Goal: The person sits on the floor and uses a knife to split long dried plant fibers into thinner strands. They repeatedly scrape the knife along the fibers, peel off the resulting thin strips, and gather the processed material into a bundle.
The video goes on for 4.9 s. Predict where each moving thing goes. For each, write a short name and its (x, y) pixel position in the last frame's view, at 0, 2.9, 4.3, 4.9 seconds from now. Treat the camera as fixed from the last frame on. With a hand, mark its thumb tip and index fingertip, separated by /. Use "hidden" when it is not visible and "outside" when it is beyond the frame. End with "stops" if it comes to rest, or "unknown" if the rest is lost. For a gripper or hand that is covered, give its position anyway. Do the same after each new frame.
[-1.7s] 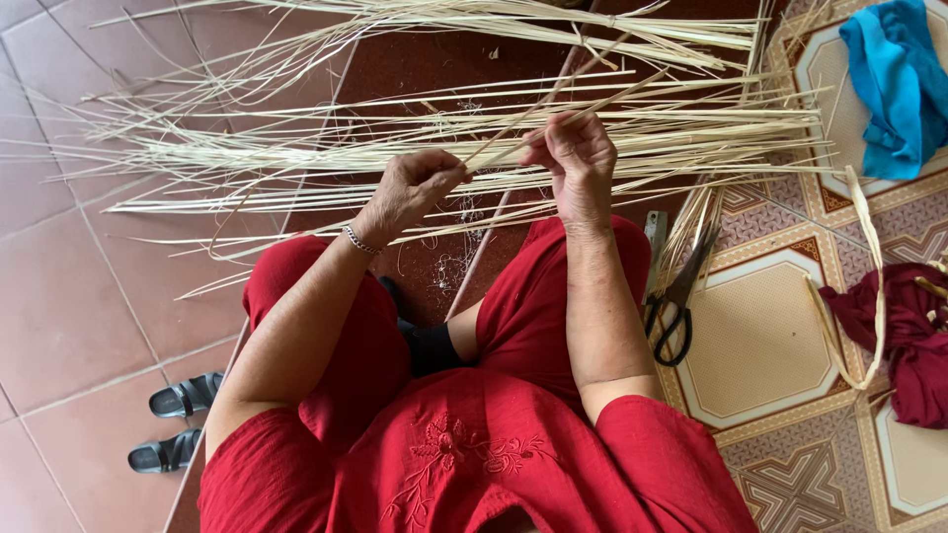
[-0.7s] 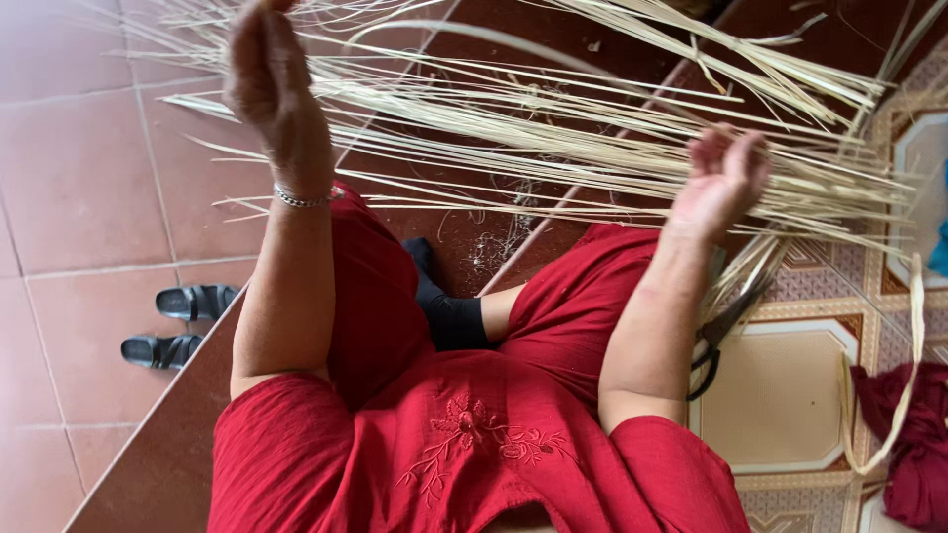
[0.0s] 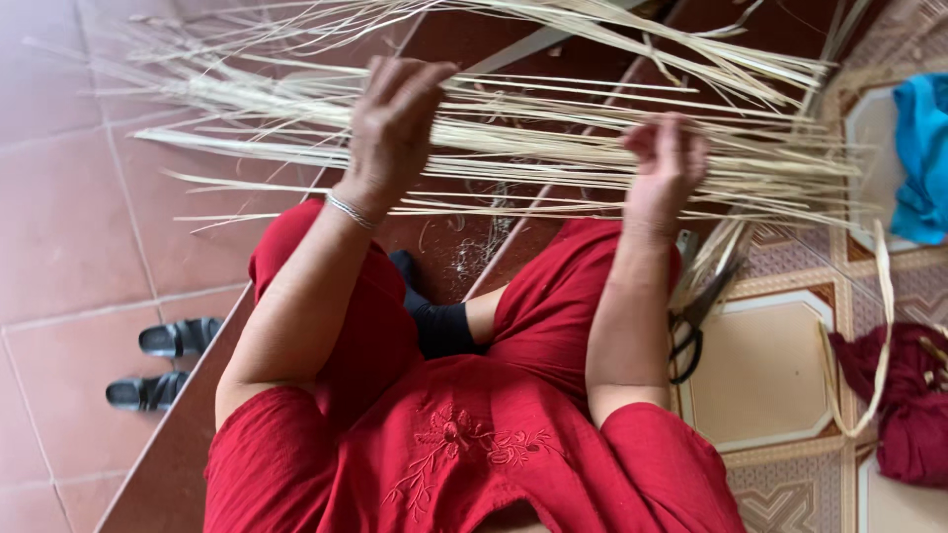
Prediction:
bundle of thin pale fiber strands: (511, 148) (511, 148) (552, 178) (544, 160)
left hand: (434, 89)/(444, 65) (105, 39)/(93, 21) (594, 113)/(591, 120) (553, 124)/(560, 122)
right hand: (678, 116)/(670, 116) (878, 144)/(890, 136) (750, 167)/(736, 149) (746, 142)/(727, 138)

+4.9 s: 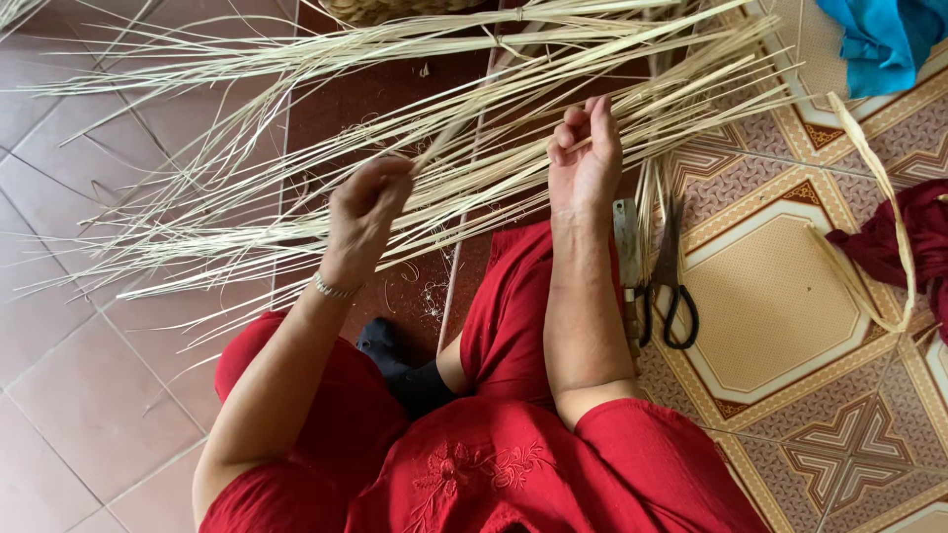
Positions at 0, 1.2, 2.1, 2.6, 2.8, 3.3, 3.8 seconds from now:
left hand: (407, 181)/(415, 174) (425, 214)/(431, 203) (453, 205)/(456, 198) (456, 187)/(458, 190) (469, 200)/(473, 198) (479, 220)/(483, 214) (457, 160)/(445, 139)
right hand: (612, 101)/(593, 104) (630, 103)/(606, 75) (628, 107)/(618, 99) (639, 112)/(628, 91) (627, 112)/(615, 85) (624, 115)/(606, 119) (636, 127)/(616, 130)

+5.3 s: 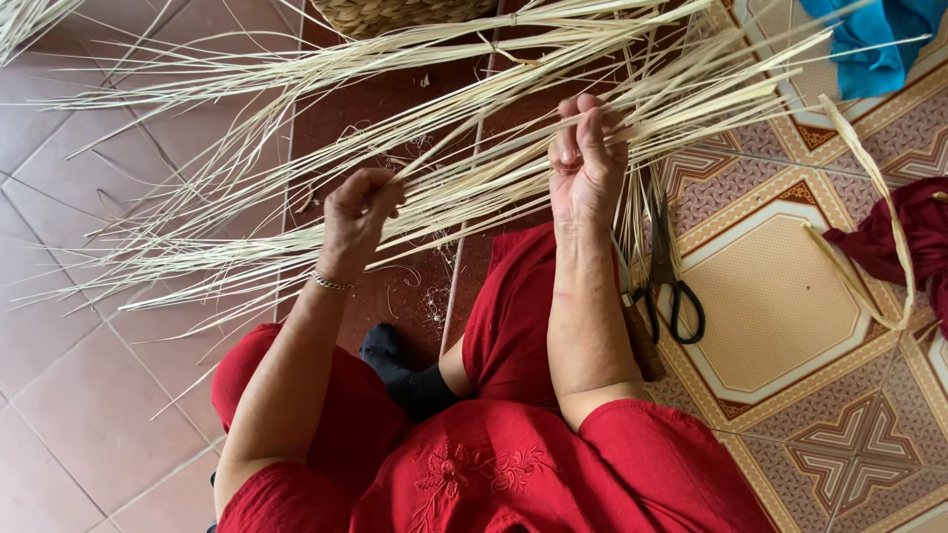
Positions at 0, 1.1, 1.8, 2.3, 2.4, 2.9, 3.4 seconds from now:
left hand: (398, 187)/(399, 186) (408, 181)/(416, 175) (417, 202)/(426, 200) (408, 205)/(409, 200) (406, 199)/(410, 197) (419, 202)/(425, 198) (430, 199)/(436, 191)
right hand: (594, 120)/(585, 108) (597, 101)/(585, 97) (593, 107)/(580, 105) (599, 114)/(586, 116) (594, 115)/(584, 116) (568, 121)/(563, 117) (587, 118)/(570, 96)

